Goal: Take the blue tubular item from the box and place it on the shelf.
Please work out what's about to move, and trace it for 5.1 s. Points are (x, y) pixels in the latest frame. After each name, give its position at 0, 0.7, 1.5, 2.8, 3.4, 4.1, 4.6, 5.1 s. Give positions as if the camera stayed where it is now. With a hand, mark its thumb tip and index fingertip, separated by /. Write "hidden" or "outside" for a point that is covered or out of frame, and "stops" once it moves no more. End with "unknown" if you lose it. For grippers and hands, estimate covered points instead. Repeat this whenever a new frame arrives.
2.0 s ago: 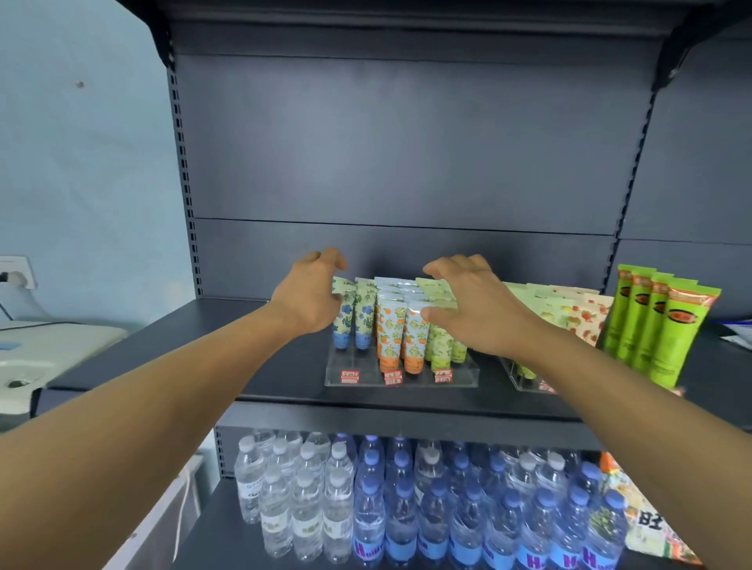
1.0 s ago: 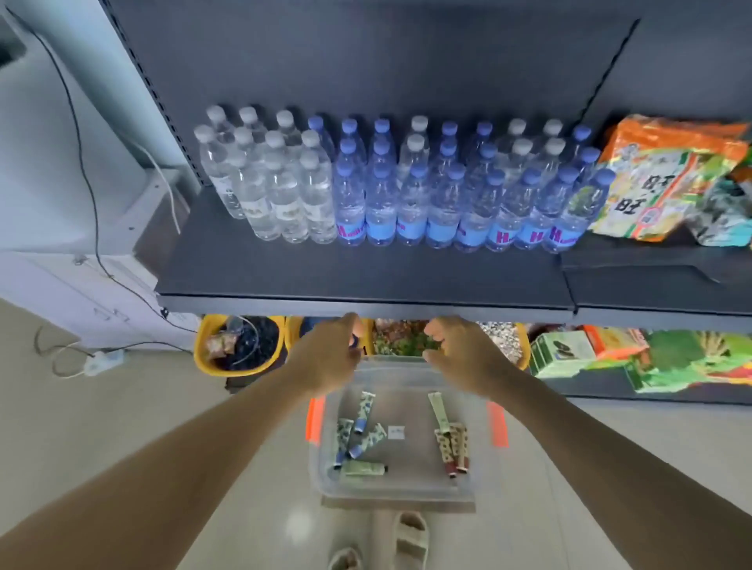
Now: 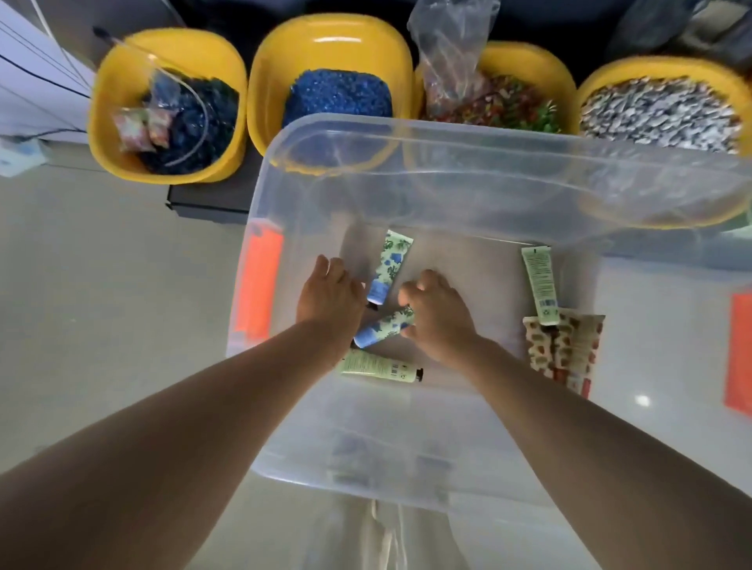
blue floral hand cream tube: (351, 320) (360, 337) hidden hidden hidden hidden hidden hidden
blue floral hand cream tube: (385, 327) (459, 308) hidden hidden hidden hidden hidden hidden
left hand: (343, 311)/(352, 273) (360, 319)/(368, 292) unknown
right hand: (403, 323)/(403, 296) (459, 300)/(476, 291) unknown

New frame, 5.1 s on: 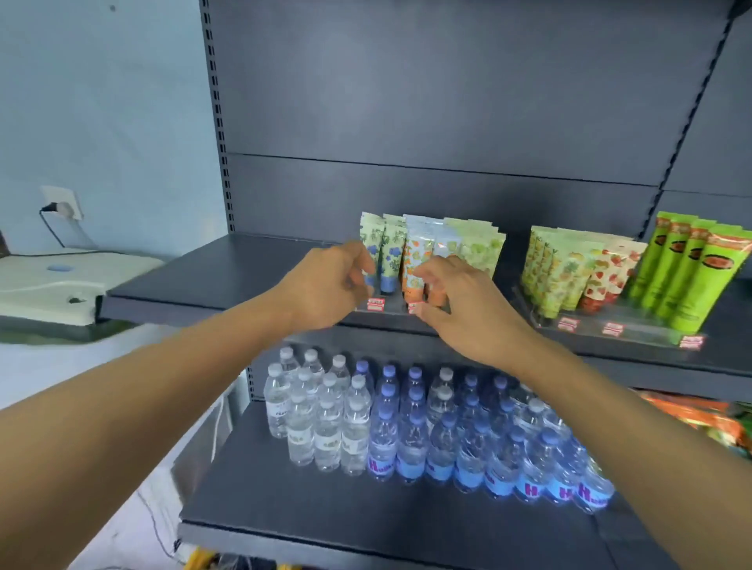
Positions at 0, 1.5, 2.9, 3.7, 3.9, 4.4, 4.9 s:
blue floral hand cream tube: outside outside outside (485, 410) (487, 358) (426, 268) (389, 253)
blue floral hand cream tube: hidden outside outside (358, 413) (357, 374) (332, 284) (325, 250)
left hand: (371, 287)/(371, 272) outside outside (363, 389)/(362, 375) (362, 350)/(361, 330) (330, 265)/(333, 253) (323, 236)/(328, 226)
right hand: (415, 301)/(413, 269) outside outside (468, 375)/(475, 342) (468, 327)/(478, 293) (427, 245)/(437, 239) (388, 231)/(389, 211)

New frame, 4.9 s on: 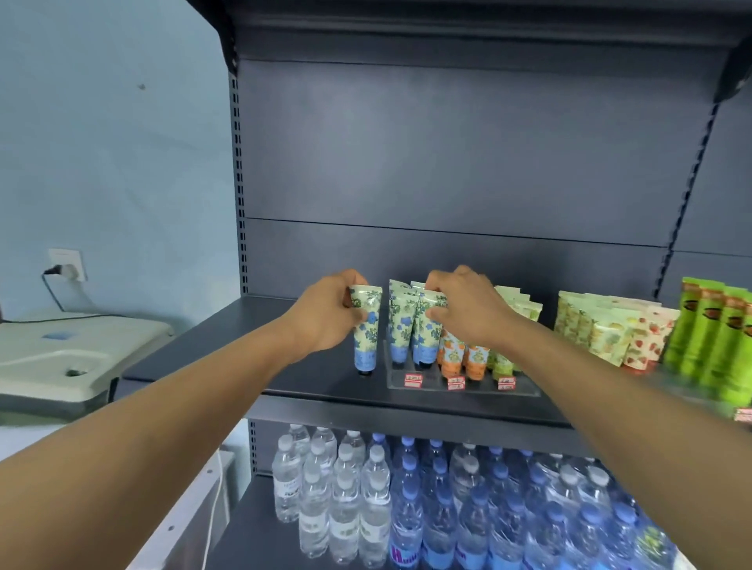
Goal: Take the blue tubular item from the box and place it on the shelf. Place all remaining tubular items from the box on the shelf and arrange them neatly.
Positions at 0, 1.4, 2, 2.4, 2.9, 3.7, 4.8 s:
blue floral hand cream tube: (365, 329) (402, 339) stops
left hand: (362, 314)/(368, 304) (399, 326)/(409, 314) (397, 328)/(397, 302) (434, 332)/(425, 299) outside outside outside
right hand: (426, 305)/(424, 284) (455, 313)/(457, 277) (460, 323)/(460, 275) (498, 347)/(494, 292) outside/(526, 553) outside outside

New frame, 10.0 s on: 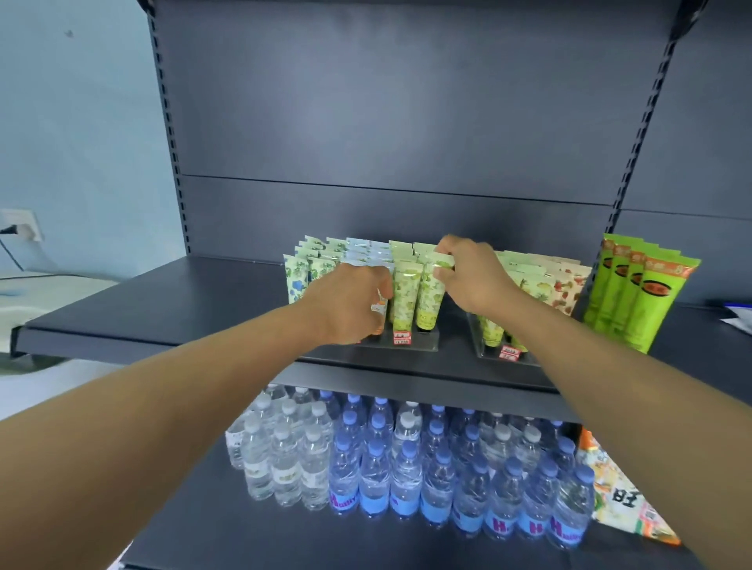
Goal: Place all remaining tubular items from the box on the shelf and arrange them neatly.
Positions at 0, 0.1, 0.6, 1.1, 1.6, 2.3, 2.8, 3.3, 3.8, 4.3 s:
light green patterned tube: (432, 291) (429, 300) (428, 311) stops
left hand: (375, 318)/(387, 296) (375, 320)/(383, 299) (371, 324)/(382, 304) (408, 461)/(412, 429) outside outside outside outside outside outside
right hand: (437, 264)/(435, 246) (434, 273)/(431, 254) (437, 284)/(444, 243) (450, 475)/(458, 409) outside outside outside outside outside outside

